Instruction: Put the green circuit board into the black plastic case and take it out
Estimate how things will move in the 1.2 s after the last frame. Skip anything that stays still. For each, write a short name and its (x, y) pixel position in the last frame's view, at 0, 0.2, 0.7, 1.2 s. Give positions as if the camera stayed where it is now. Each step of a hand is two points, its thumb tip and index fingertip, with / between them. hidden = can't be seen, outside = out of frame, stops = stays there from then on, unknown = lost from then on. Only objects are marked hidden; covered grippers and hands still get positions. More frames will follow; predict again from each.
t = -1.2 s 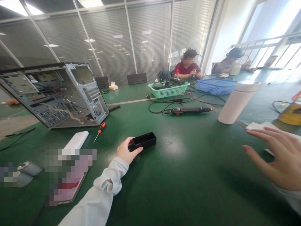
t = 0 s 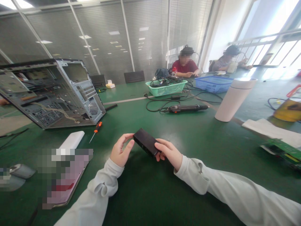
left hand: (133, 140)/(135, 136) (132, 140)/(136, 133) (128, 139)/(135, 131) (126, 137)/(135, 132)
right hand: (153, 145)/(150, 145) (156, 138)/(146, 150) (155, 136)/(146, 147) (152, 155)/(152, 142)

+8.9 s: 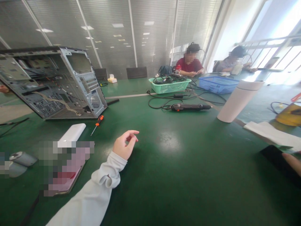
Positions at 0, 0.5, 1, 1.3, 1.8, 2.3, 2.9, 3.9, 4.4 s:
black plastic case: hidden hidden (241, 146) (167, 148) (149, 141) (152, 137) (147, 139) (146, 138) (151, 138)
green circuit board: hidden hidden (242, 142) (166, 147) (149, 140) (152, 132) hidden hidden (150, 134)
left hand: (135, 137)/(138, 134) (134, 137)/(138, 134) (134, 137)/(138, 134) (135, 135)/(138, 134) (142, 142)/(145, 135) (145, 145)/(141, 126) (136, 134)/(136, 141) (134, 132)/(139, 141) (145, 144)/(141, 130)

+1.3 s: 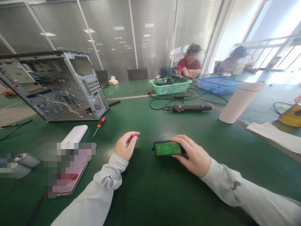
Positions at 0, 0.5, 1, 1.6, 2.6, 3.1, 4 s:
black plastic case: (168, 149) (150, 142) (154, 138) (148, 140) (148, 140) (152, 139) (150, 143)
green circuit board: (168, 149) (151, 142) (153, 133) hidden hidden (151, 135) (151, 141)
left hand: (136, 136)/(140, 135) (144, 143)/(147, 136) (146, 146)/(142, 127) (138, 135)/(137, 142) (136, 133)/(140, 143) (146, 145)/(142, 131) (146, 150)/(143, 139)
right hand: (175, 151)/(172, 141) (157, 146)/(155, 135) (159, 140)/(160, 127) (159, 136)/(159, 142) (156, 133)/(156, 140) (161, 145)/(158, 128) (156, 145)/(156, 133)

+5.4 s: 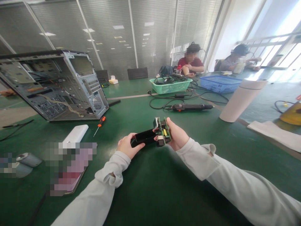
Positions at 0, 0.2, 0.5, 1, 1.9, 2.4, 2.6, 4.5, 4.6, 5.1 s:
black plastic case: (143, 139) (142, 137) (142, 136) (141, 137) (142, 136) (141, 137) (141, 136) (145, 137) (146, 139) (151, 138)
green circuit board: (162, 131) (162, 138) (159, 143) (163, 141) (169, 140) (158, 142) (156, 144) (297, 157) stops
left hand: (143, 144)/(139, 137) (142, 143)/(136, 137) (142, 143)/(135, 138) (141, 142)/(134, 138) (142, 143)/(134, 137) (141, 143)/(134, 138) (141, 143)/(135, 138) (142, 144)/(138, 135) (142, 145)/(140, 135) (144, 142)/(141, 128)
right hand: (166, 119)/(157, 123) (166, 127)/(157, 130) (163, 131)/(153, 137) (162, 132)/(151, 138) (163, 137)/(157, 143) (154, 138)/(156, 138) (151, 151)/(156, 140) (220, 147)/(220, 130) (202, 148)/(200, 133) (160, 143)/(161, 135)

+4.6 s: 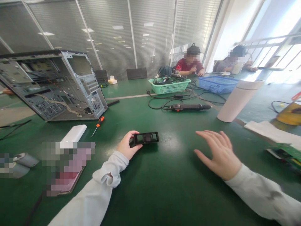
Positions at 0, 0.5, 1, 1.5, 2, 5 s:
black plastic case: (145, 139) (149, 137) (152, 136) (153, 131) (152, 139) hidden
left hand: (141, 145)/(139, 135) (142, 141)/(140, 128) (141, 142)/(140, 130) (138, 139)/(139, 128) (136, 135)/(139, 133) (134, 136)/(139, 135)
right hand: (199, 148)/(198, 133) (158, 143)/(159, 134) (162, 140)/(160, 131) (164, 137)/(163, 126) (163, 131)/(157, 146) unknown

